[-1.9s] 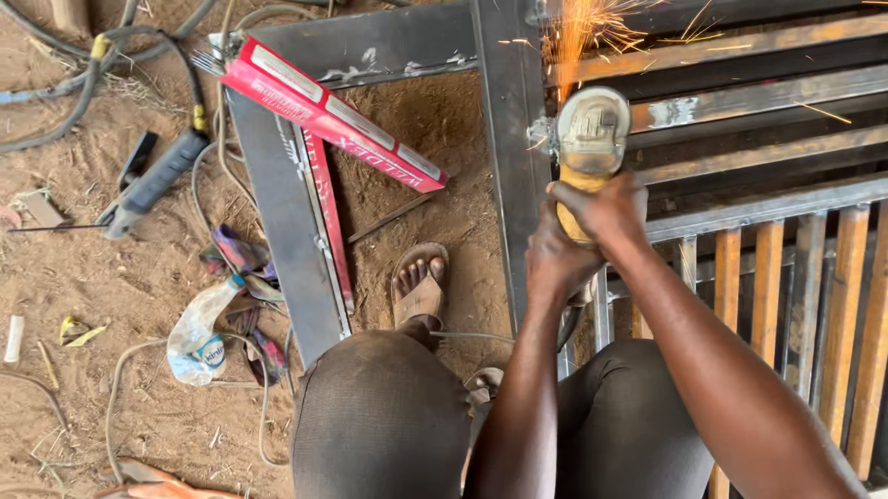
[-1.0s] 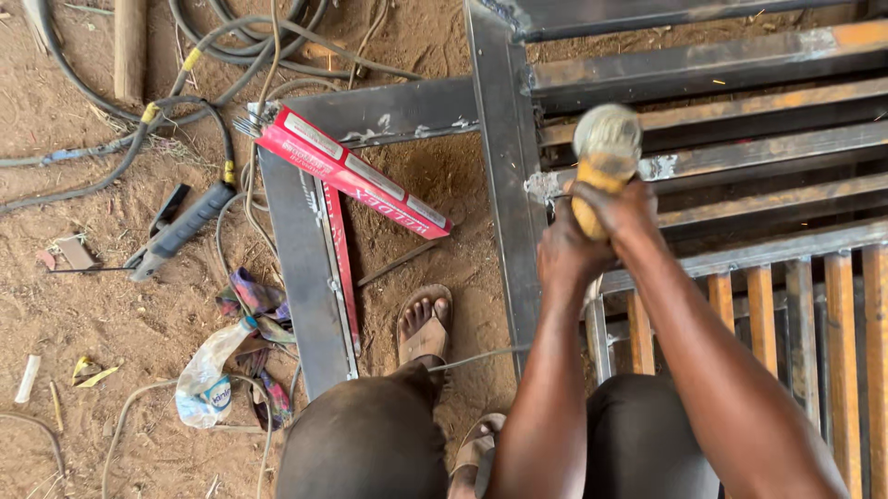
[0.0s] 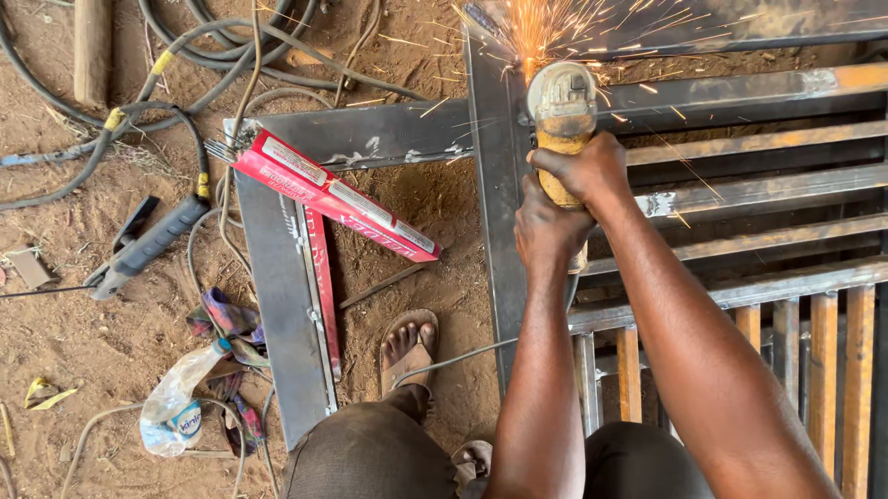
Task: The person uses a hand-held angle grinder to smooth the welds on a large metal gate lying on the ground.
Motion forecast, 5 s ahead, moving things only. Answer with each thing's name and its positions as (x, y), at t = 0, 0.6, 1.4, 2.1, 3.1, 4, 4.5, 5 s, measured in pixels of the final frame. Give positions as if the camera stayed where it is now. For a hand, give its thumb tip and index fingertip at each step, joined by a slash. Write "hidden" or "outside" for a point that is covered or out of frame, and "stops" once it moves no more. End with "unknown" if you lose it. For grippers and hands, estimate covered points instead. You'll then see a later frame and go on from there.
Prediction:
yellow angle grinder: (563, 132) (564, 128) (557, 124) (570, 125) (572, 141) (562, 130) (550, 137) (556, 99)
left hand: (603, 200)/(547, 180) (607, 199)/(543, 173) (605, 191)/(540, 173) (613, 190)/(547, 170) (615, 217)/(549, 189) (609, 220)/(550, 191) (581, 203)/(527, 170) (595, 164)/(531, 135)
right hand: (537, 157)/(561, 151) (540, 157)/(564, 148) (534, 151)/(557, 137) (545, 152)/(563, 138) (547, 171)/(568, 158) (527, 155)/(551, 130) (518, 164)/(543, 146) (528, 129)/(558, 113)

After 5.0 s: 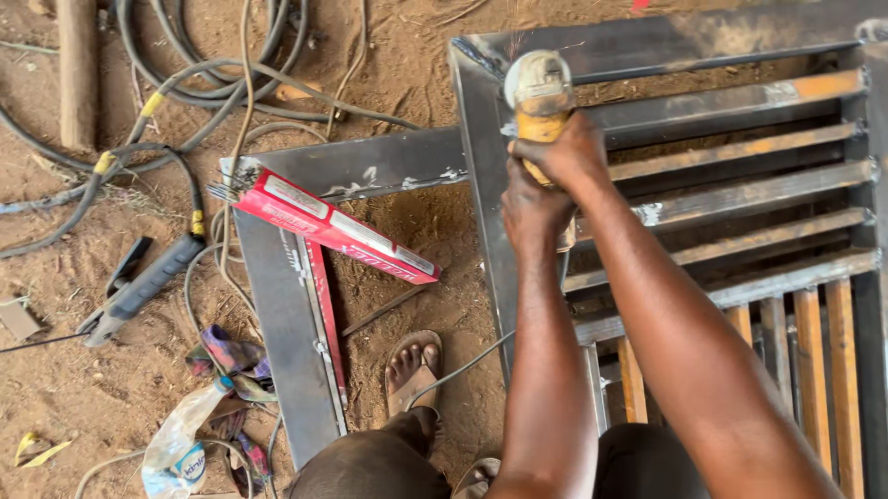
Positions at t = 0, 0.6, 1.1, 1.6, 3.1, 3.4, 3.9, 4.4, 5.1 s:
yellow angle grinder: (541, 116) (528, 98) (540, 110) (495, 109) (512, 88) stops
left hand: (584, 177)/(519, 152) (576, 161)/(517, 145) (586, 179)/(516, 157) (543, 167)/(463, 147) (549, 142)/(487, 131) (549, 148)/(486, 138) (554, 136)/(490, 134) stops
right hand: (516, 146)/(542, 129) (508, 131)/(546, 108) (514, 142)/(532, 133) (469, 141)/(491, 138) (476, 112)/(501, 106) (479, 116)/(502, 105) (480, 111)/(500, 104) (482, 120)/(506, 111) (480, 113)/(503, 104)

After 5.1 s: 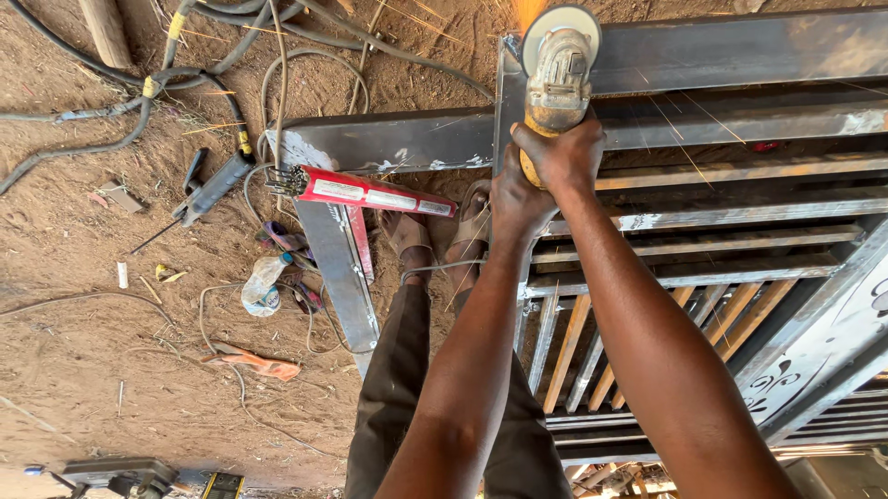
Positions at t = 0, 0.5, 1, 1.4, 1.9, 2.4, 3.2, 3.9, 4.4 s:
yellow angle grinder: (556, 100) (527, 108) (513, 130) (519, 128) (515, 118) (531, 116) (537, 102) (550, 92) (556, 85)
left hand: (575, 175)/(522, 140) (569, 178)/(514, 145) (538, 205)/(479, 170) (539, 207)/(486, 180) (543, 204)/(482, 171) (554, 205)/(496, 162) (553, 186)/(509, 143) (565, 176)/(517, 129) (560, 182)/(511, 132)
right hand: (517, 127)/(548, 104) (494, 144)/(528, 114) (477, 156)/(502, 144) (483, 155)/(509, 144) (479, 146)/(502, 134) (495, 135)/(523, 122) (500, 124)/(533, 102) (506, 120)/(542, 97) (515, 115)/(547, 96)

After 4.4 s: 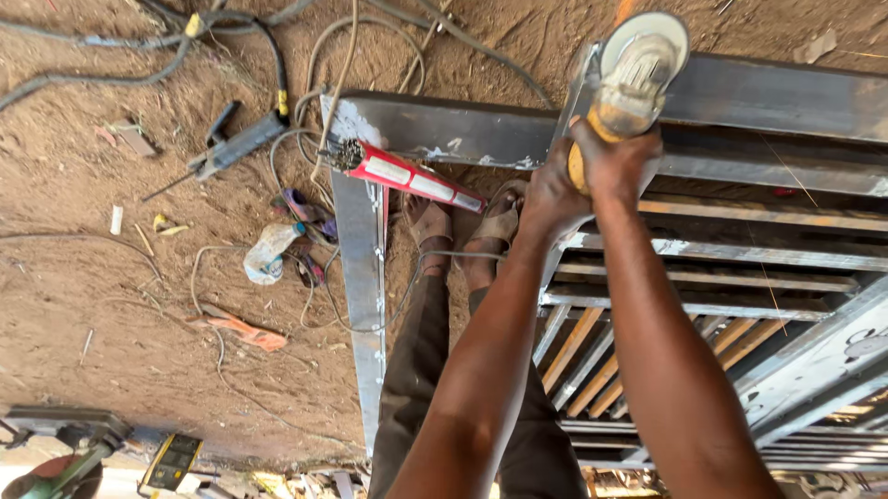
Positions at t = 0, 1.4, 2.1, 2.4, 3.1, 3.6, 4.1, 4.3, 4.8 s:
yellow angle grinder: (627, 101) (630, 95) (645, 99) (647, 96) (623, 104) (638, 102) (625, 105) (636, 101) (628, 94)
left hand: (613, 199)/(570, 140) (653, 187)/(608, 134) (648, 191)/(607, 137) (664, 184)/(615, 132) (675, 192)/(631, 147) (663, 192)/(623, 144) (662, 190)/(623, 142) (664, 186)/(626, 141) (663, 176)/(623, 132)
right hand: (579, 124)/(613, 110) (588, 125)/(633, 103) (595, 123)/(640, 104) (600, 131)/(656, 101) (593, 148)/(647, 111) (597, 137)/(650, 106) (592, 145)/(647, 114) (597, 135)/(655, 105) (590, 133)/(651, 96)

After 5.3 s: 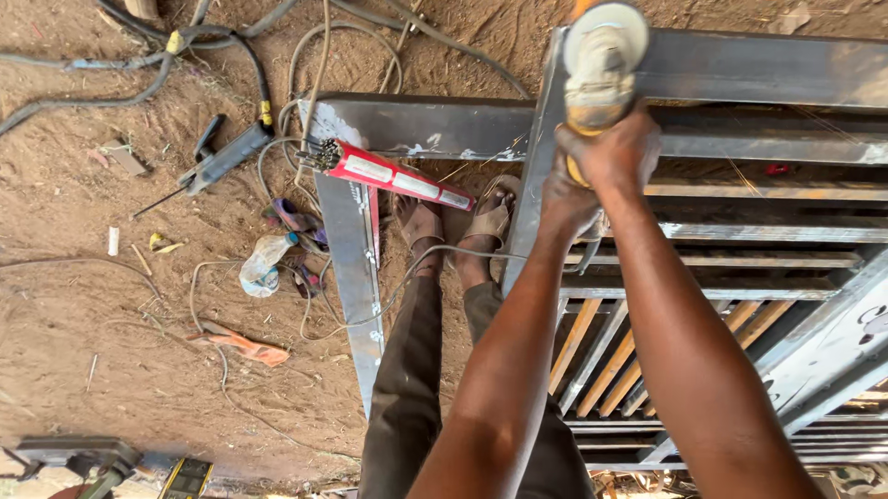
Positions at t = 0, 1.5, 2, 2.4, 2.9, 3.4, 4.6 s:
yellow angle grinder: (599, 94) (568, 128) (563, 142) (576, 138) (558, 131) (571, 138) (559, 133)
left hand: (634, 180)/(592, 133) (580, 219)/(527, 178) (573, 230)/(523, 183) (587, 225)/(532, 176) (572, 222)/(522, 174) (576, 229)/(532, 184) (568, 223)/(520, 178)
right hand: (563, 129)/(616, 104) (529, 155)/(546, 144) (529, 152)/(548, 142) (542, 146)/(562, 139) (524, 150)/(543, 139) (532, 153)/(551, 146) (522, 143)/(546, 141)

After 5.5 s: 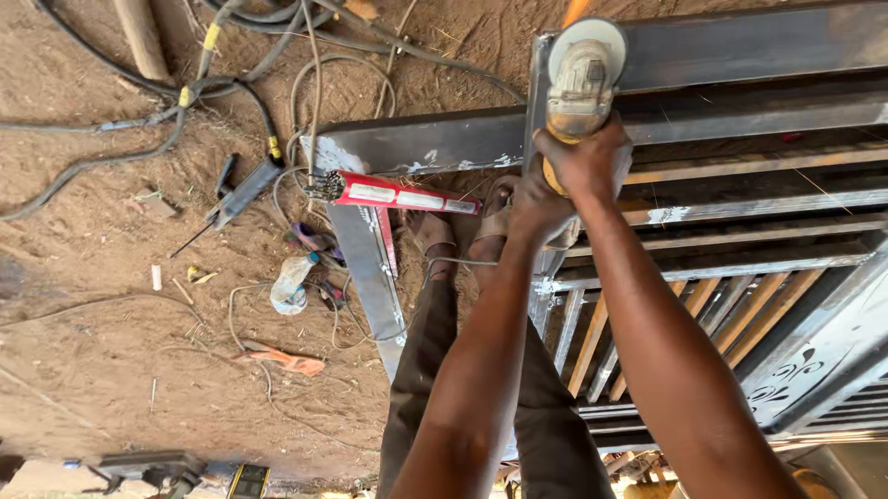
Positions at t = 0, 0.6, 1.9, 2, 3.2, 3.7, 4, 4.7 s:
yellow angle grinder: (579, 111) (594, 96) (609, 114) (627, 120) (625, 121) (620, 126) (608, 132) (616, 136)
left hand: (610, 200)/(566, 149) (620, 186)/(585, 142) (653, 199)/(621, 160) (653, 200)/(622, 161) (652, 194)/(630, 164) (647, 200)/(622, 167) (644, 204)/(622, 172) (640, 207)/(616, 174)
right hand: (545, 132)/(584, 112) (555, 131)/(605, 102) (580, 150)/(628, 118) (588, 148)/(636, 117) (593, 152)/(644, 121) (588, 161)/(634, 128) stops

